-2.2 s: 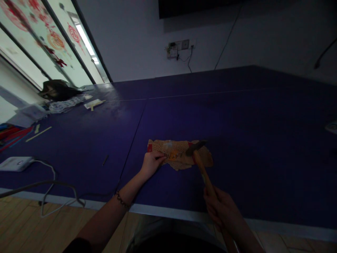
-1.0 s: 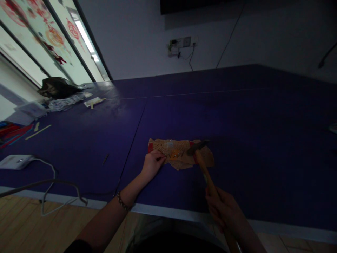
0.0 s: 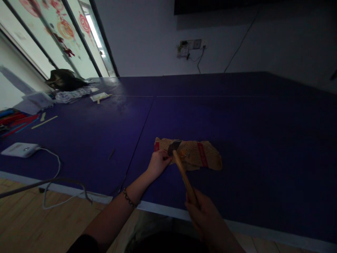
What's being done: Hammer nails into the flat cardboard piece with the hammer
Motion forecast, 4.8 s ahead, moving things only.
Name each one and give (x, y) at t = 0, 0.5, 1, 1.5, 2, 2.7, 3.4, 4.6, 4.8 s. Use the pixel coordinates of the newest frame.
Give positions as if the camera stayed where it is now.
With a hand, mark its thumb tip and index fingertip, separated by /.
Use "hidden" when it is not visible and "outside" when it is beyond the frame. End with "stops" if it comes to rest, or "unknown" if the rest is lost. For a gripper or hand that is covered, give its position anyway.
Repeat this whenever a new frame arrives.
wooden-handled hammer: (186, 181) (186, 182) (192, 180) (211, 180) (208, 180) (183, 177) (179, 178) (231, 182) (229, 182)
left hand: (171, 159)/(171, 163) (168, 161)/(170, 154) (168, 154)/(169, 154) (170, 153)/(170, 154) (169, 154)/(170, 155) (170, 155)/(169, 157) (169, 155)/(170, 158) (166, 156)/(165, 148) (148, 150)/(146, 144)
right hand: (186, 203)/(185, 203) (187, 204)/(185, 205) (190, 203)/(189, 205) (204, 200)/(205, 206) (201, 202)/(202, 204) (184, 200)/(184, 202) (181, 199)/(180, 202) (221, 186)/(223, 189) (220, 185)/(221, 188)

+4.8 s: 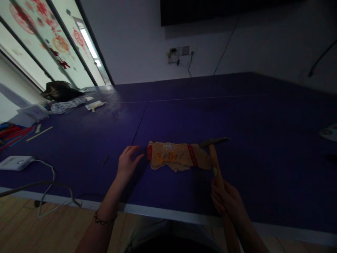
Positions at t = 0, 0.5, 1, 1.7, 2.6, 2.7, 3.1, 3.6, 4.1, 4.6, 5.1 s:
wooden-handled hammer: (219, 180) (217, 177) (217, 176) (213, 176) stops
small dark nail: (106, 161) (109, 161) (111, 161) (146, 154) (150, 149) (149, 149) (155, 153) (159, 154) stops
left hand: (141, 154)/(140, 148) (107, 167)/(109, 167) (105, 166)/(108, 166) (145, 155)/(144, 156) (148, 151)/(148, 147) (148, 151)/(148, 148) (154, 153)/(155, 154) (158, 155)/(160, 155) (157, 156)/(158, 157) stops

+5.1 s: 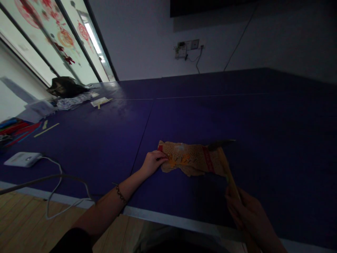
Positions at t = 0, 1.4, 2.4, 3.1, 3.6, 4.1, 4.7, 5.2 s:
wooden-handled hammer: (231, 181) (177, 183) (245, 186) (244, 184) (243, 184) (236, 183) stops
small dark nail: (120, 166) (120, 166) (120, 166) (128, 172) (132, 175) (160, 150) (161, 155) (162, 155)
left hand: (168, 159)/(168, 161) (168, 160)/(169, 160) (121, 157)/(122, 152) (109, 183)/(119, 180) (128, 177)/(133, 178) (161, 152)/(161, 154) (162, 157)/(162, 157) (162, 158)/(162, 160)
right hand: (223, 194)/(224, 198) (179, 208)/(179, 212) (235, 195)/(235, 196) (235, 194)/(234, 195) (233, 193)/(234, 196) (228, 194)/(229, 198) stops

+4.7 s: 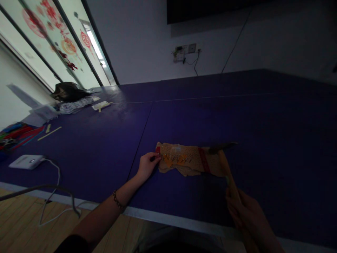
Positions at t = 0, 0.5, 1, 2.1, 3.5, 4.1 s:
wooden-handled hammer: (231, 183) (231, 183) (232, 183) (230, 184) (172, 184) (175, 182)
right hand: (223, 193)/(224, 198) (224, 195)/(224, 198) (224, 194)/(224, 197) (219, 200)/(221, 204) (173, 205)/(174, 209) (176, 209)/(175, 212)

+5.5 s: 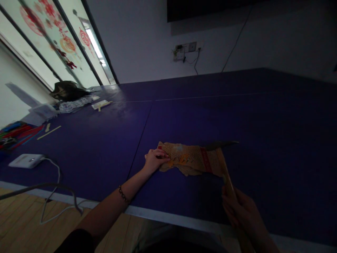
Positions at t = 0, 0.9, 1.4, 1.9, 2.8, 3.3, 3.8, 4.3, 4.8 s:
wooden-handled hammer: (228, 181) (226, 182) (226, 181) (227, 181) (218, 181) (176, 184) (179, 184) (192, 182) (228, 181)
right hand: (220, 192)/(220, 195) (219, 194)/(221, 198) (219, 194)/(220, 196) (219, 194)/(221, 197) (211, 201)/(210, 203) (179, 209)/(178, 212) (181, 209)/(179, 211) (190, 208)/(189, 209) (219, 192)/(220, 193)

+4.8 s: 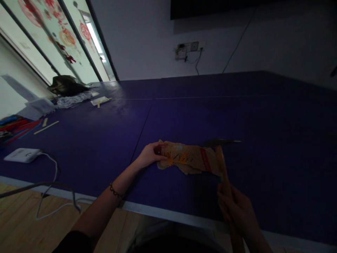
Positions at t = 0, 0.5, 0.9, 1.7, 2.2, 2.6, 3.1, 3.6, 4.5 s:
wooden-handled hammer: (225, 180) (218, 180) (218, 179) (197, 182) (190, 183) (191, 183) (205, 183) (231, 185) (215, 185)
right hand: (216, 190)/(216, 191) (211, 190)/(212, 192) (211, 188)/(213, 192) (197, 208)/(195, 211) (194, 209)/(192, 213) (194, 208)/(190, 209) (203, 207)/(201, 210) (226, 204)/(226, 210) (214, 214)/(212, 213)

